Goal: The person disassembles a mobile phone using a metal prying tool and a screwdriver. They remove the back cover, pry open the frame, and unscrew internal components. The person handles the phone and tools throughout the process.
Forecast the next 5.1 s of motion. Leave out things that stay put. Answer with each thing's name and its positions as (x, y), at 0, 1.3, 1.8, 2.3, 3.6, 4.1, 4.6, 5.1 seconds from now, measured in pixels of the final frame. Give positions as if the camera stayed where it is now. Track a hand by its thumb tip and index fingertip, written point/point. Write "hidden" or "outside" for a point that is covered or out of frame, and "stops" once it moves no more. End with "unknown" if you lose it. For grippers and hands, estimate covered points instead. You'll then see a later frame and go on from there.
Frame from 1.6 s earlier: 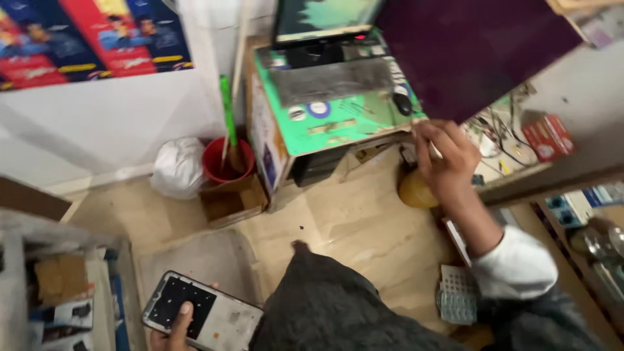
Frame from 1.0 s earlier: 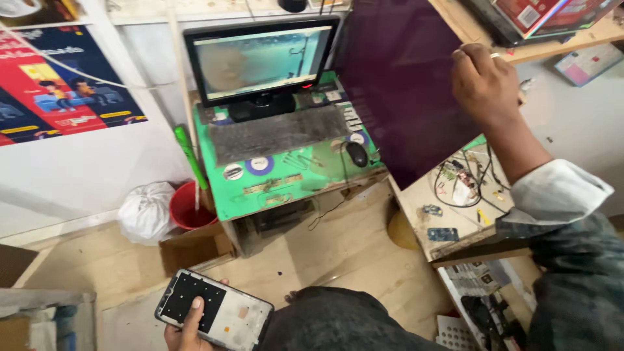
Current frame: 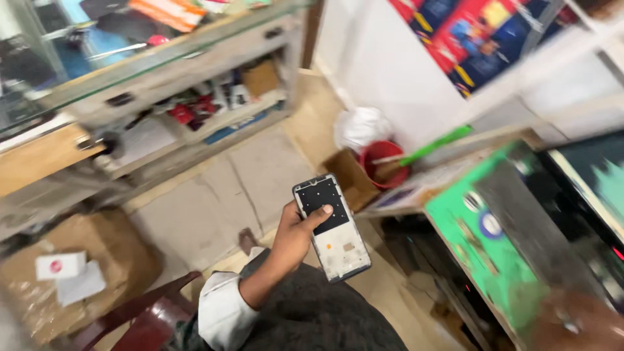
phone frame with black and silver plate: (331, 228) (117, 76) (94, 28) (36, 37) (78, 13) outside outside outside
orange and white Mercury packet: (168, 12) (168, 12) (154, 5) outside outside outside outside (125, 13)
left hand: (328, 209)/(329, 201) (97, 65)/(102, 68) (77, 18)/(89, 23) (23, 26)/(36, 34) (59, 5)/(74, 11) outside outside outside
right hand: (524, 264)/(526, 261) (187, 50)/(179, 20) (171, 40)/(171, 15) (182, 2)/outside (133, 7)/(137, 11) outside outside (134, 60)/(132, 53)

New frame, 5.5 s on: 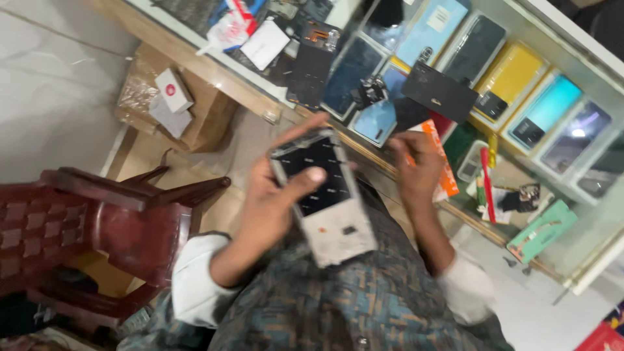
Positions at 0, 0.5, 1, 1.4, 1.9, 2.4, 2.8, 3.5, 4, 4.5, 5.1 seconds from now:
phone frame with black and silver plate: (324, 198) (399, 257) (412, 274) (413, 275) (416, 280) (413, 282) (410, 279) (412, 276) (410, 277) (389, 276) (410, 304)
long metal prying tool: hidden (598, 303) (547, 291) (557, 301) (571, 302) (604, 272) (578, 260) (521, 277) (536, 269) (595, 290) (613, 306)
left hand: (324, 174)/(324, 118) (411, 222)/(438, 170) (427, 249)/(457, 200) (430, 251)/(462, 201) (432, 256)/(466, 207) (429, 257)/(462, 211) (427, 251)/(459, 207) (427, 247)/(454, 202) (426, 246)/(452, 202) (405, 241)/(430, 182) (427, 274)/(462, 232)
right hand: (394, 143)/(396, 141) (588, 280)/(585, 245) (502, 253)/(523, 249) (510, 258)/(531, 255) (509, 241)/(510, 240) (508, 234)/(525, 226) (518, 234)/(536, 224) (475, 231)/(500, 235) (490, 237)/(511, 237) (552, 264)/(557, 262) (600, 316)/(589, 290)

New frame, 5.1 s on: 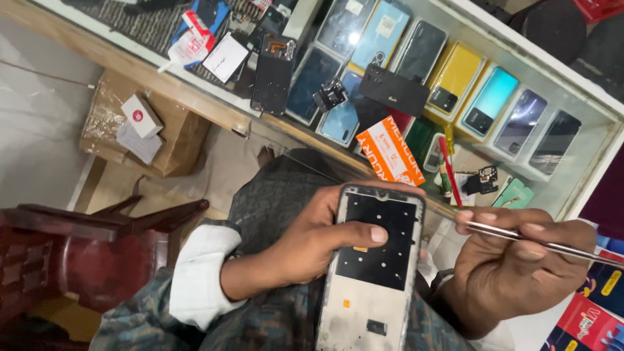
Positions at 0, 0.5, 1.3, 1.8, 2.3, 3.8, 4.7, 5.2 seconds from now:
phone frame with black and silver plate: (372, 271) (372, 285) (370, 288) (368, 292) (364, 299) (357, 305) (362, 286) (371, 282)
long metal prying tool: (546, 245) (504, 252) (475, 270) (463, 270) (457, 280) (450, 289) (450, 262) (461, 264)
left hand: (383, 238)/(413, 199) (386, 263)/(412, 230) (393, 272)/(403, 258) (393, 277)/(397, 262) (389, 282)/(392, 265) (380, 286)/(383, 275) (383, 266)/(384, 255) (391, 263)/(390, 254)
right hand: (535, 254)/(527, 236) (478, 249)/(492, 231) (417, 248)/(431, 229) (413, 241)/(435, 234) (409, 244)/(430, 242) (397, 244)/(421, 252) (391, 226)/(412, 229) (400, 229)/(420, 230)

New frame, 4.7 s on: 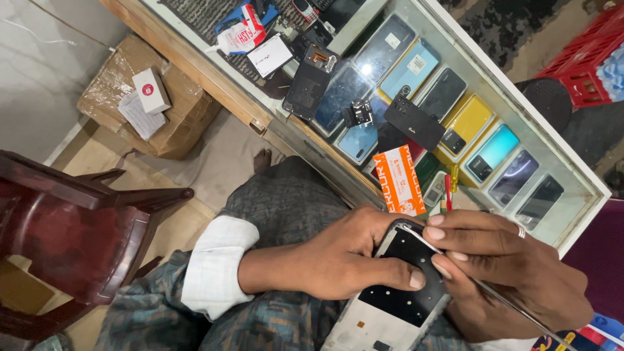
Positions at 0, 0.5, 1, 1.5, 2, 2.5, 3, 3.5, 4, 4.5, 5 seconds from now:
phone frame with black and silver plate: (390, 297) (397, 295) (397, 291) (396, 287) (394, 289) (409, 295) (402, 287) (402, 274) (376, 263) (379, 204) (370, 188)
long metal prying tool: (486, 287) (497, 290) (496, 285) (492, 279) (487, 281) (512, 297) (512, 285) (535, 261) (472, 236) (440, 224) (458, 198)
left hand: (416, 281)/(414, 272) (422, 280)/(417, 272) (423, 276)/(419, 267) (421, 272)/(416, 266) (420, 273)/(416, 265) (426, 287)/(439, 279) (412, 234)/(438, 231) (375, 163)/(432, 198) (395, 165)/(432, 236) (358, 146)/(392, 192) (375, 188)/(373, 179)
right hand: (429, 245)/(453, 251) (437, 250)/(460, 254) (435, 237)/(459, 241) (435, 237)/(466, 236) (430, 242)/(455, 241) (466, 291)/(490, 265) (463, 272)/(481, 246) (540, 270)/(551, 246) (487, 224)/(477, 202) (414, 224)/(415, 220) (430, 214)/(432, 213)

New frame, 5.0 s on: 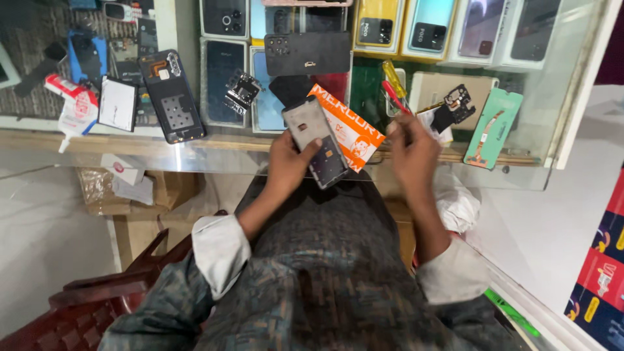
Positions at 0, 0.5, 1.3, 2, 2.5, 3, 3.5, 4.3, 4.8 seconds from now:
phone frame with black and silver plate: (315, 142) (319, 136) (308, 152) (253, 194) (271, 154) (259, 141) (254, 141) (261, 143) (264, 146)
orange and white Mercury packet: (346, 127) (346, 127) (346, 127) (292, 137) (254, 140) stops
long metal prying tool: (399, 101) (411, 56) (405, 66) (398, 77) stops
yellow-handled screwdriver: (393, 80) (393, 80) (403, 72) (335, 131) (330, 127) (380, 129) (447, 159) (411, 173) (345, 163)
left hand: (318, 140)/(313, 131) (324, 134)/(312, 122) (311, 151)/(302, 142) (259, 192)/(247, 183) (282, 154)/(265, 148) (267, 138)/(248, 134) (262, 134)/(242, 131) (269, 141)/(248, 139) (274, 142)/(255, 141)
right hand: (393, 127)/(396, 123) (407, 78)/(416, 61) (397, 87)/(397, 69) (317, 144)/(330, 130) (312, 119)/(315, 112) (382, 111)/(373, 46) (469, 143)/(448, 67) (414, 172)/(373, 131) (331, 158)/(327, 149)

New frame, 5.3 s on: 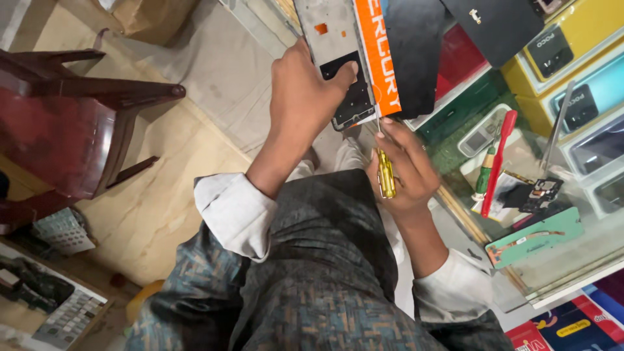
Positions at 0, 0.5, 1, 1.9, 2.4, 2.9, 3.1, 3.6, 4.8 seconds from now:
yellow-handled screwdriver: (385, 171) (382, 166) (380, 161) (378, 146) (370, 118) (375, 102) (367, 81) (373, 74) (474, 81)
left hand: (352, 64)/(327, 54) (351, 64)/(334, 50) (352, 62)/(338, 44) (350, 58)/(336, 37) (348, 59)/(335, 39) (348, 58)/(335, 34) (347, 57)/(337, 36) (345, 55)/(335, 34) (353, 41)/(340, 18)
right hand: (376, 148)/(380, 136) (375, 144)/(376, 133) (369, 142)/(371, 124) (366, 121)/(367, 103) (363, 106)/(365, 87) (362, 80)/(362, 60) (356, 64)/(356, 42) (356, 56)/(354, 32) (459, 57)/(468, 39)

